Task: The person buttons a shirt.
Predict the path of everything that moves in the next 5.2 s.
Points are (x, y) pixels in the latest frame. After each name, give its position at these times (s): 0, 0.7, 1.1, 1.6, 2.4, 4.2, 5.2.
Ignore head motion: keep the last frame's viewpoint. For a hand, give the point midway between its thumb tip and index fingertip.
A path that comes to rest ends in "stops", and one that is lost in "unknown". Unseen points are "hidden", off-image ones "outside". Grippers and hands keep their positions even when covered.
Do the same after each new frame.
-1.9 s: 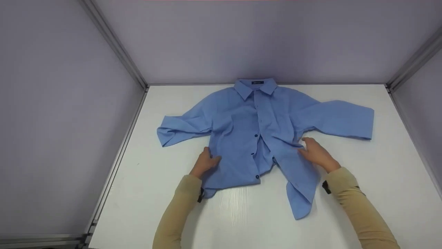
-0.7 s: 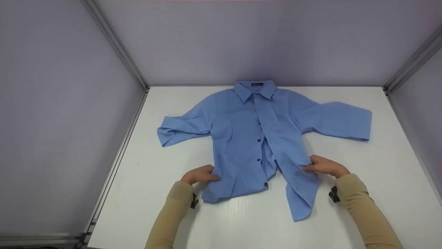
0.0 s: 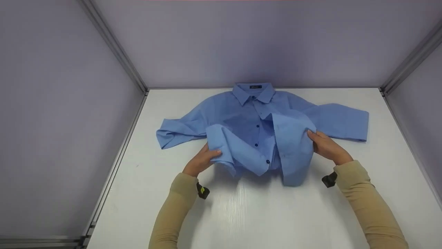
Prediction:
light blue button-up shirt: (258, 136) (259, 143) (258, 144) (259, 146) (260, 148) (260, 150) (260, 151)
left hand: (220, 143) (213, 182) (216, 183) (206, 195) (210, 180) (281, 216) (282, 238)
right hand: (303, 132) (309, 175) (312, 184) (317, 175) (323, 169) (330, 169) (323, 168)

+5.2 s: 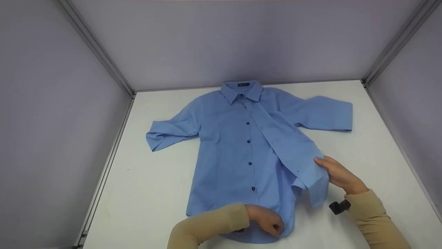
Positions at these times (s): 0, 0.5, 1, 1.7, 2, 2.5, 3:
left hand: (276, 230) (280, 167) (272, 166) (274, 193) (267, 202) (259, 212) (245, 215)
right hand: (311, 158) (301, 176) (282, 153) (262, 151) (262, 146) (254, 140) unknown

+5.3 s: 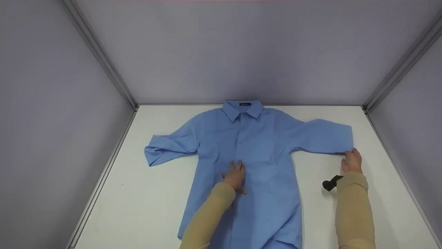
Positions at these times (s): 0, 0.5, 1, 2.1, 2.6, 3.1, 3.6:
left hand: (244, 178) (244, 179) (245, 179) (244, 178) (244, 178) (244, 179) (213, 157)

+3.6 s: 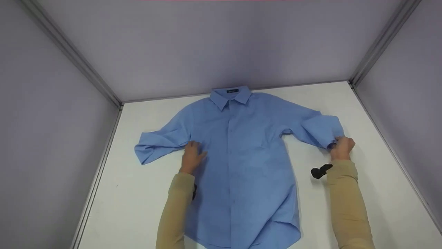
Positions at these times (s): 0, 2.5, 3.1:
left hand: (204, 148) (200, 157) unknown
right hand: (342, 138) (392, 115) unknown

